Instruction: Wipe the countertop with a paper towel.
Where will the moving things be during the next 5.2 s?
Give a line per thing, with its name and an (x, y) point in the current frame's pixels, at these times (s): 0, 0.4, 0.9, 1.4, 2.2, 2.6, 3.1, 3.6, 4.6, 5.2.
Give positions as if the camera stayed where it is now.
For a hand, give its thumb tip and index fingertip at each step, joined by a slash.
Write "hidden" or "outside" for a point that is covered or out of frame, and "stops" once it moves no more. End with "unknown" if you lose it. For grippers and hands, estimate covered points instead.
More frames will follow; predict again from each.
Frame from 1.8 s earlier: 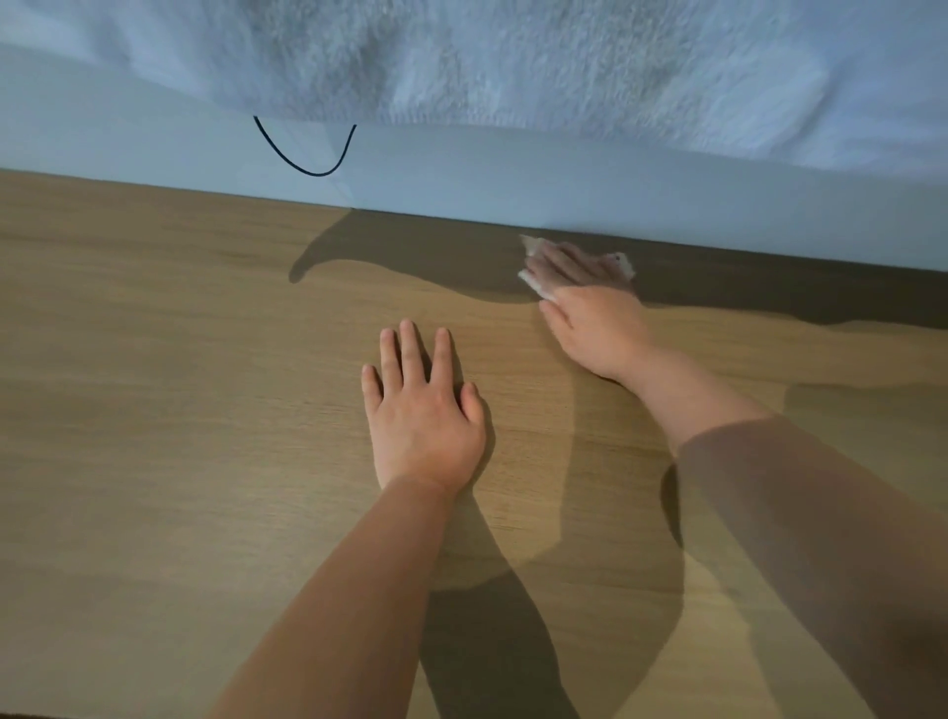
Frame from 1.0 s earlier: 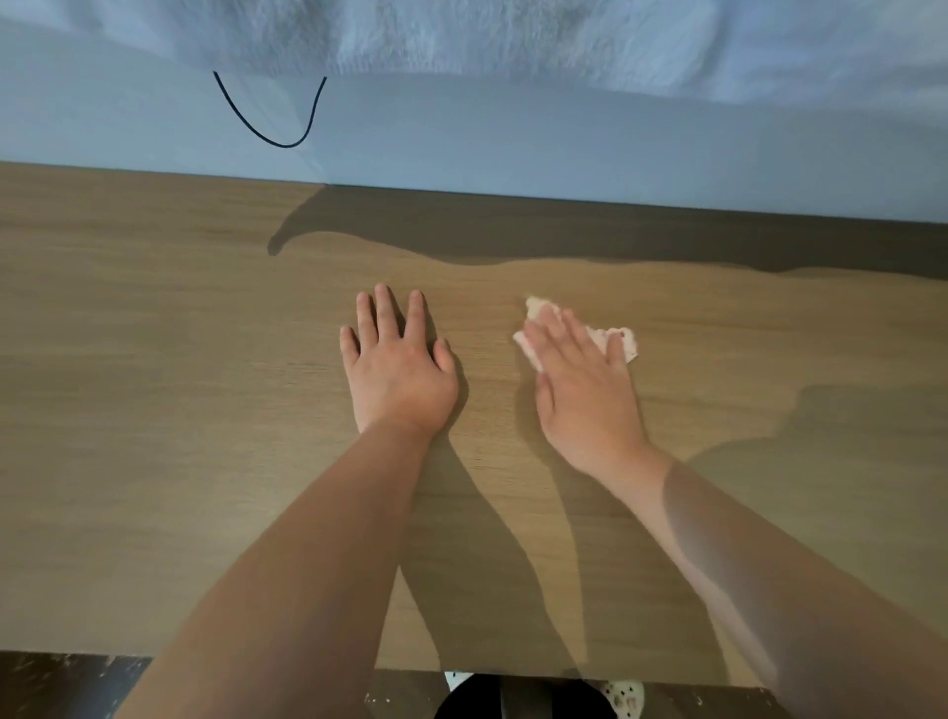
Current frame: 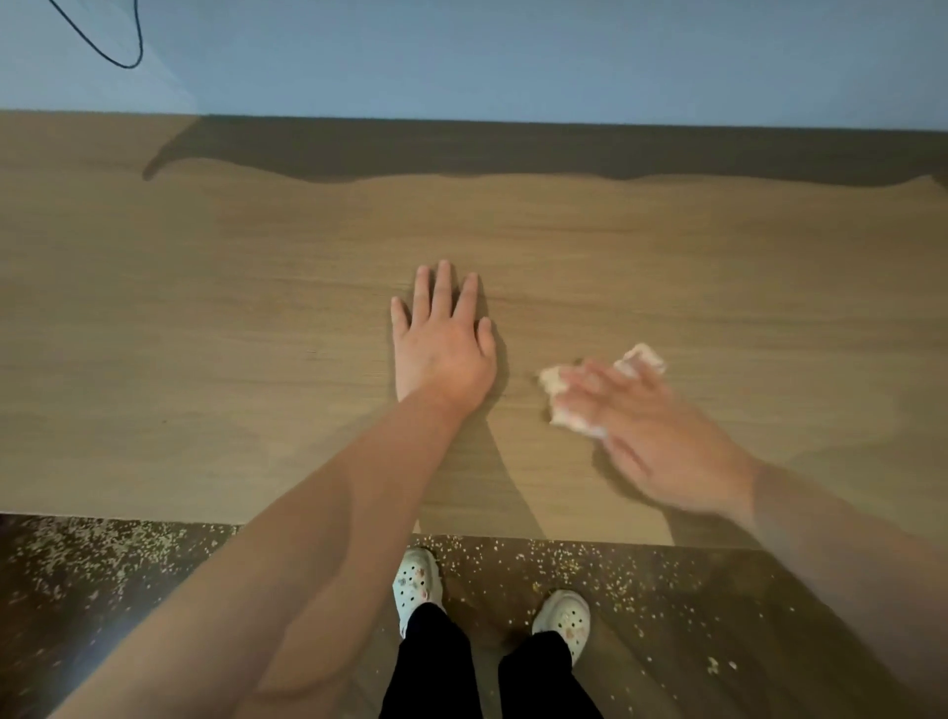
crumpled white paper towel: (595, 390) (557, 473) (602, 361) (590, 268) (610, 219) (704, 244) (644, 300) (608, 396) (796, 412) (784, 278)
left hand: (479, 314)/(465, 268) (481, 316)/(465, 269) (478, 317)/(462, 266) (479, 317)/(451, 262) (480, 317)/(454, 263) (479, 318)/(453, 265) (478, 318)/(452, 264) (483, 318)/(457, 265) (624, 360)/(600, 306) (618, 360)/(593, 304)
right hand: (607, 427)/(556, 394) (570, 520)/(511, 509) (609, 390)/(557, 358) (588, 297)/(554, 275) (595, 250)/(582, 204) (667, 269)/(675, 226) (622, 333)/(623, 297) (577, 433)/(561, 378) (772, 443)/(733, 393) (739, 291)/(752, 252)

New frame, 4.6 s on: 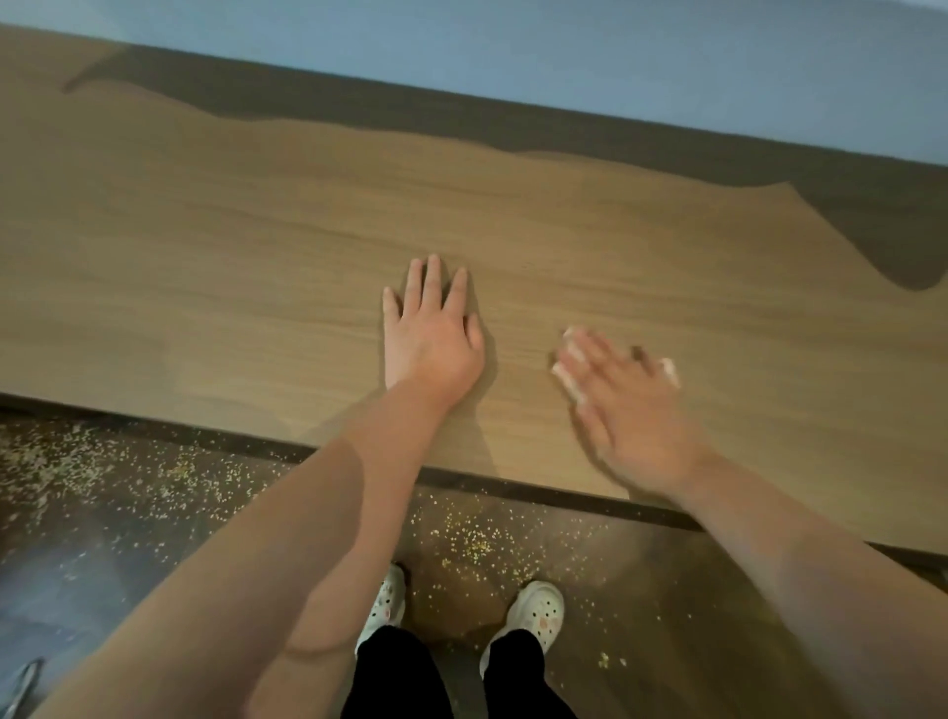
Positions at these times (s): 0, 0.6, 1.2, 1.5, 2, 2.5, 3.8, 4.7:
crumpled white paper towel: (607, 371) (636, 257) (560, 189) (598, 146) (559, 369) (637, 313) (842, 360) (810, 275)
left hand: (466, 308)/(455, 258) (464, 308)/(450, 256) (468, 311)/(448, 259) (467, 311)/(449, 262) (464, 310)/(448, 259) (464, 308)/(448, 259) (602, 350)/(594, 296) (604, 351)/(595, 297)
right hand: (580, 395)/(563, 351) (591, 264)/(614, 232) (527, 204)/(536, 167) (567, 161)/(567, 129) (540, 407)/(522, 355) (609, 339)/(598, 294) (795, 354)/(828, 322) (782, 276)/(814, 250)

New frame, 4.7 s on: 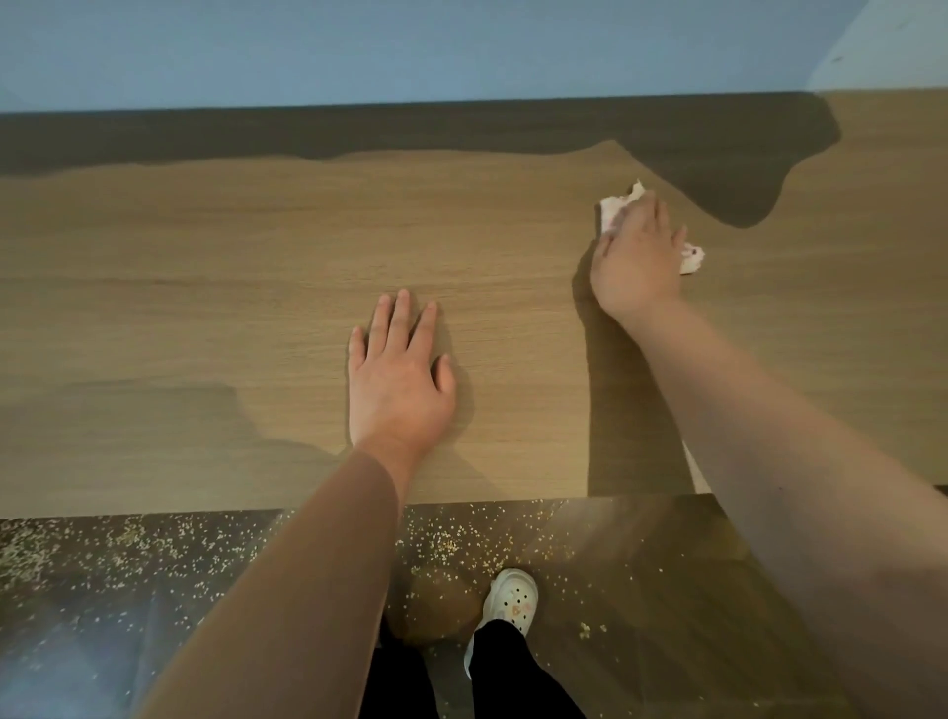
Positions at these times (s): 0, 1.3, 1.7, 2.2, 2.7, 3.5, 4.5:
crumpled white paper towel: (643, 230) (679, 159) (489, 185) (517, 233) (543, 286) (668, 254) (816, 253)
left hand: (438, 350)/(425, 295) (442, 264)/(422, 217) (442, 264)/(422, 217) (443, 265)/(422, 217) (445, 265)/(425, 217) (483, 290)/(454, 251) (619, 345)/(580, 297)
right hand: (614, 236)/(644, 203) (656, 163)/(665, 131) (476, 214)/(459, 176) (505, 267)/(495, 232) (519, 318)/(519, 278) (641, 281)/(635, 243) (796, 274)/(773, 238)

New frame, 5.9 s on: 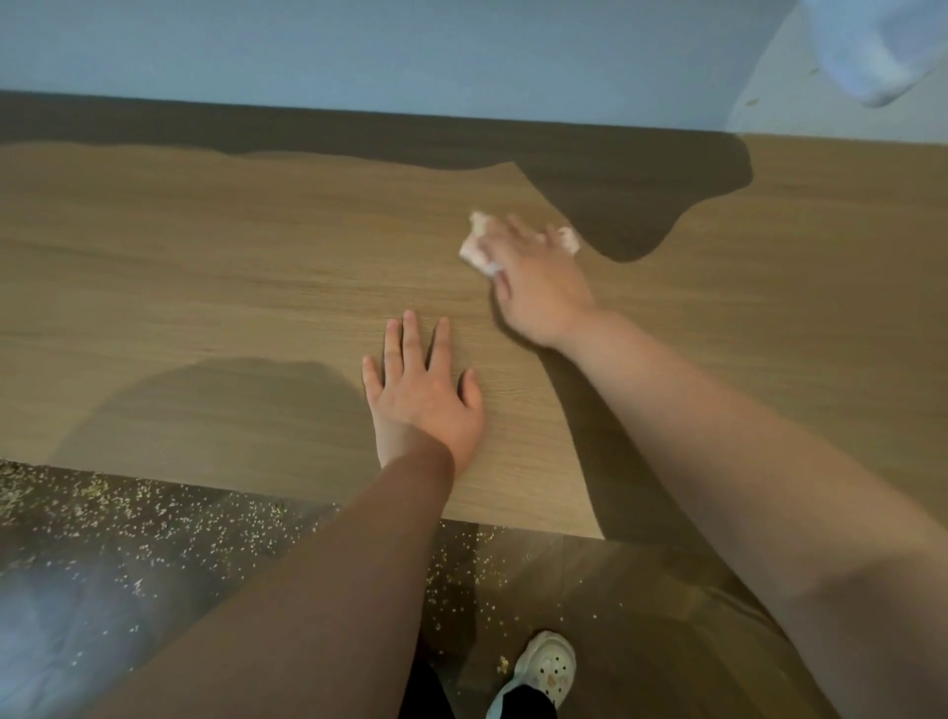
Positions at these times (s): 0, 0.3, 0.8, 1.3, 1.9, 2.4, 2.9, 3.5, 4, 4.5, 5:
crumpled white paper towel: (511, 245) (690, 186) (662, 246) (766, 324) (776, 192) (587, 212) (657, 241) (752, 304) (852, 359) (919, 422) (886, 373)
left hand: (464, 364)/(436, 310) (463, 364)/(435, 310) (464, 367)/(437, 314) (450, 350)/(430, 312) (519, 266)/(484, 221) (515, 270)/(483, 222) (517, 271)/(494, 222) (519, 270)/(495, 224) (529, 329)/(510, 264) (666, 406)/(636, 345) (663, 408)/(632, 347)
right hand: (505, 273)/(485, 239) (664, 196)/(677, 158) (632, 265)/(634, 219) (729, 342)/(746, 294) (745, 207)/(762, 168) (583, 242)/(558, 206) (646, 268)/(618, 235) (705, 320)/(731, 289) (798, 369)/(826, 327) (871, 437)/(895, 384) (849, 398)/(842, 342)

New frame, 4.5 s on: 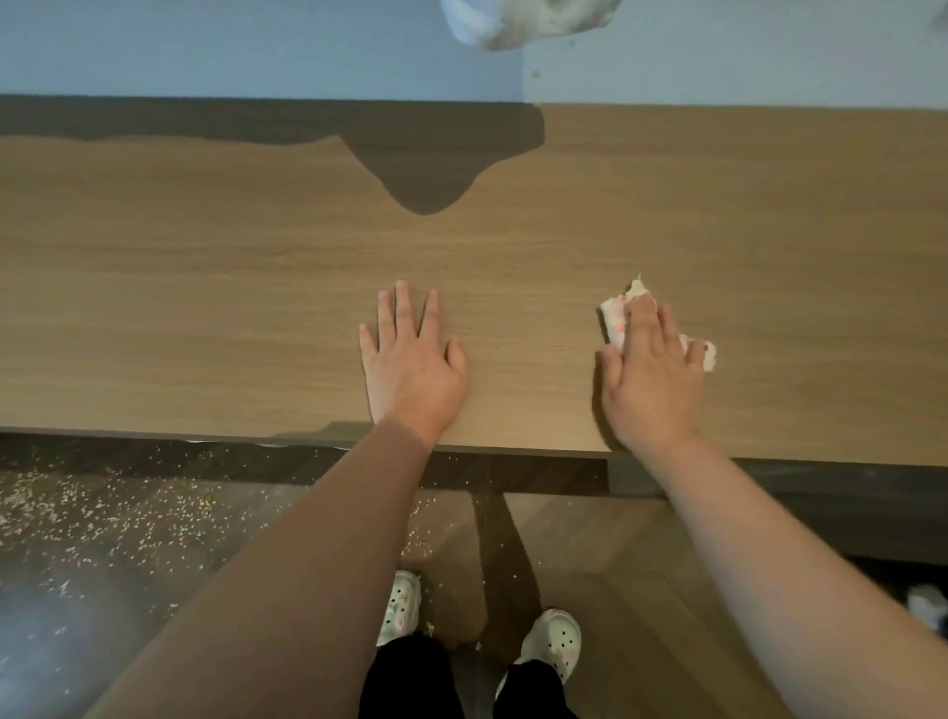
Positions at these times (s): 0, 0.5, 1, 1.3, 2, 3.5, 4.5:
crumpled white paper towel: (649, 326) (630, 290) (581, 276) (637, 273) (533, 288) (609, 143) (717, 137)
left hand: (449, 330)/(426, 282) (449, 333)/(426, 284) (450, 333)/(425, 285) (450, 334)/(425, 285) (448, 337)/(422, 287) (537, 243)/(508, 206) (536, 246)/(505, 206)
right hand: (610, 341)/(638, 299) (600, 312)/(602, 269) (561, 306)/(550, 263) (616, 297)/(609, 256) (526, 321)/(506, 272) (604, 167)/(589, 140) (695, 160)/(686, 135)

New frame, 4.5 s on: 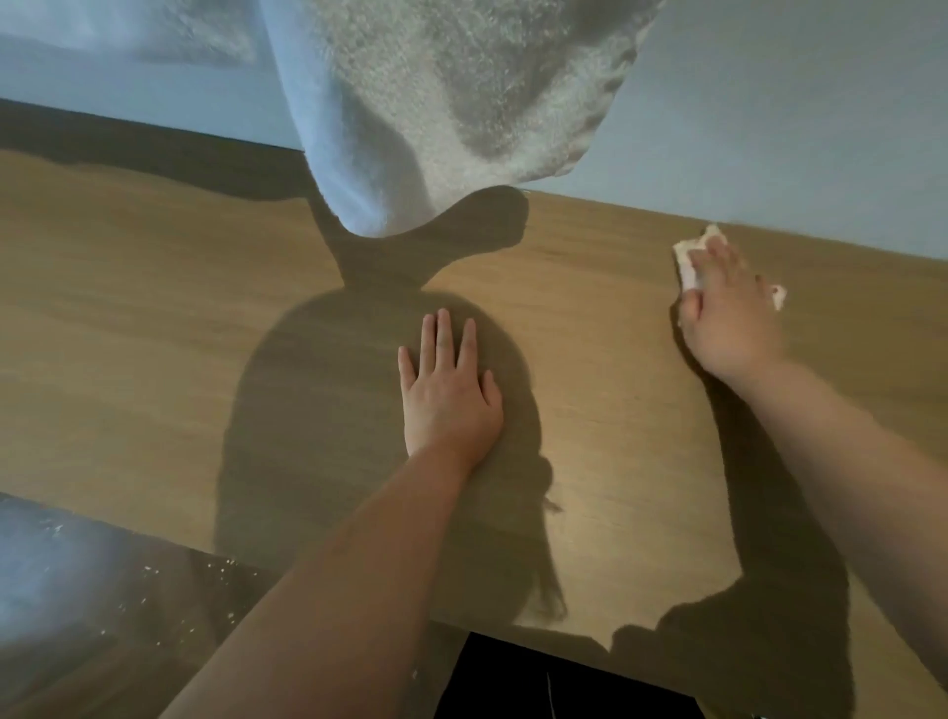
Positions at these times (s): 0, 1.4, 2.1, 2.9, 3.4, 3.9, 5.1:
crumpled white paper towel: (720, 270) (640, 442) (734, 491) (811, 552) (889, 605) (791, 536) (765, 290)
left hand: (482, 366)/(460, 312) (488, 390)/(482, 332) (567, 503)/(564, 439) (568, 499)/(562, 436) (572, 500)/(561, 438) (571, 498)/(555, 441) (683, 386)/(670, 330)
right hand: (688, 291)/(689, 255) (563, 485)/(554, 428) (697, 490)/(684, 456) (749, 554)/(770, 491) (821, 583)/(854, 528) (734, 550)/(756, 491) (722, 313)/(730, 264)

